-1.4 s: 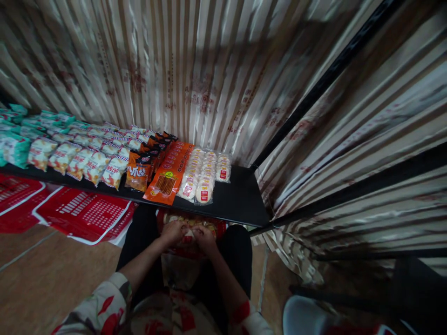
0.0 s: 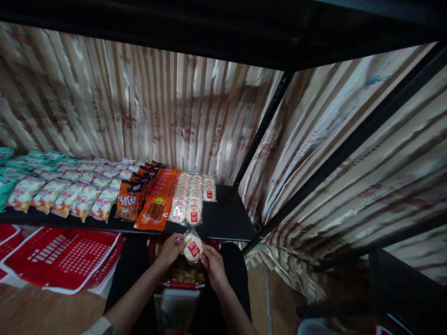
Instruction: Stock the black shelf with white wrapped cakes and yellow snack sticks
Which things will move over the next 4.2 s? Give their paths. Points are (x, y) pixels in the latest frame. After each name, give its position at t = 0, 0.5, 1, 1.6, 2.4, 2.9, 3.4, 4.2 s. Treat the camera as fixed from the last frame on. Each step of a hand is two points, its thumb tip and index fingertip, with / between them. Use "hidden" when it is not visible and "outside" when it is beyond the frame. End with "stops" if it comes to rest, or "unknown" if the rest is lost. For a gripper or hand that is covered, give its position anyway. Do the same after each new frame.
white wrapped round cake with red label: (193, 247) (194, 244) (202, 240) (209, 233) (214, 225) (216, 218) (215, 212) (213, 206)
left hand: (186, 243)/(184, 241) (189, 237)/(189, 237) (196, 234)/(196, 231) (200, 230)/(201, 227) (206, 231)/(207, 224) (210, 228)/(210, 218) (214, 227)/(211, 215) (215, 221)/(213, 212)
right hand: (202, 246)/(202, 248) (203, 243)/(203, 242) (210, 237)/(207, 238) (216, 230)/(214, 231) (221, 223)/(220, 224) (222, 217)/(221, 218) (222, 212)/(221, 213) (220, 205)/(217, 205)

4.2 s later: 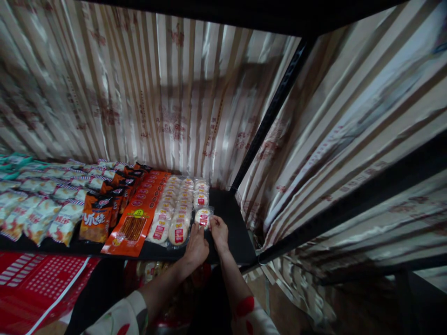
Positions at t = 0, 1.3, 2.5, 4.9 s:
white wrapped round cake with red label: (203, 219) (200, 210) stops
left hand: (203, 241)/(202, 226) (202, 232)/(202, 218) (202, 230)/(202, 218) unknown
right hand: (211, 218)/(209, 217) (208, 210)/(208, 209) (206, 211)/(208, 208) (152, 264)/(149, 268)

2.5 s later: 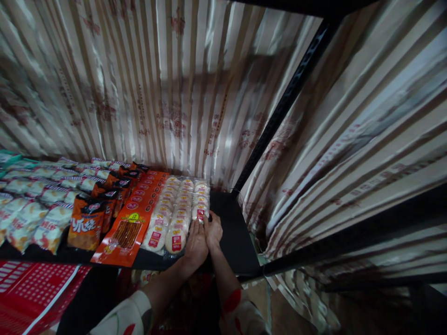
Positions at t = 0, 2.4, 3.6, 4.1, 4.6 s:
right hand: (206, 215)/(209, 212) (147, 272)/(144, 275) (153, 281)/(151, 281) (156, 289)/(150, 282) (154, 298)/(153, 292)

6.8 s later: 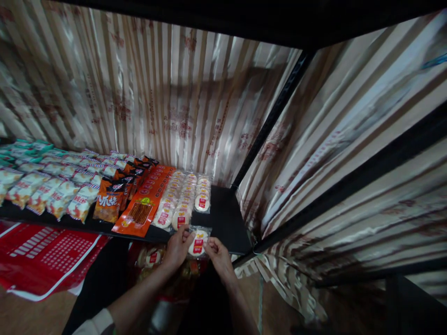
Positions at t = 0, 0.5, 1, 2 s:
white wrapped round cake with red label: (198, 243) (207, 236) (204, 224) (204, 210)
left hand: (194, 233)/(192, 229) (199, 237)/(201, 230) (194, 235)/(199, 227) (201, 231)/(203, 219)
right hand: (204, 242)/(204, 243) (211, 237)/(214, 240) (208, 225)/(208, 227) (209, 211)/(208, 212)

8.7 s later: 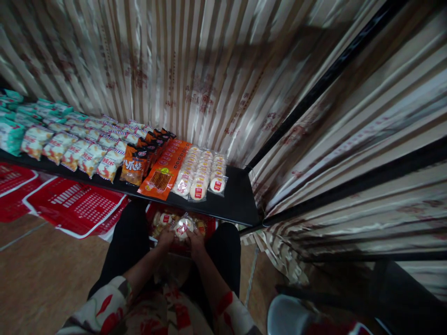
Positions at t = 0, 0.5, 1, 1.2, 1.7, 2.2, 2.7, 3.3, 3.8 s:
white wrapped round cake with red label: (184, 228) (186, 229) (192, 234) (198, 232) (211, 223) (215, 212) (218, 205) (219, 201) (219, 196)
right hand: (186, 228)/(188, 227) (190, 226)/(192, 226) (194, 236)/(196, 231) (201, 236)/(201, 229) (215, 226)/(216, 222) (220, 214)/(220, 213) (222, 208)/(225, 204) (223, 204)/(224, 201) (225, 200)/(225, 196)

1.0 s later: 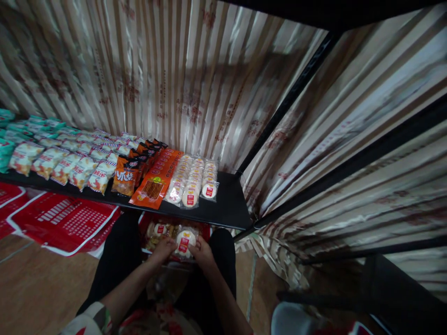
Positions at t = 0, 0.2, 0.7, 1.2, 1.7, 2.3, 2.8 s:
white wrapped round cake with red label: (185, 242) (190, 240) (203, 229) (207, 218) (210, 210) (210, 206) (211, 201)
right hand: (187, 244)/(189, 238) (193, 243)/(194, 237) (207, 231)/(208, 228) (211, 219)/(212, 218) (214, 213)/(217, 209) (215, 209)/(216, 206) (216, 205)/(217, 201)

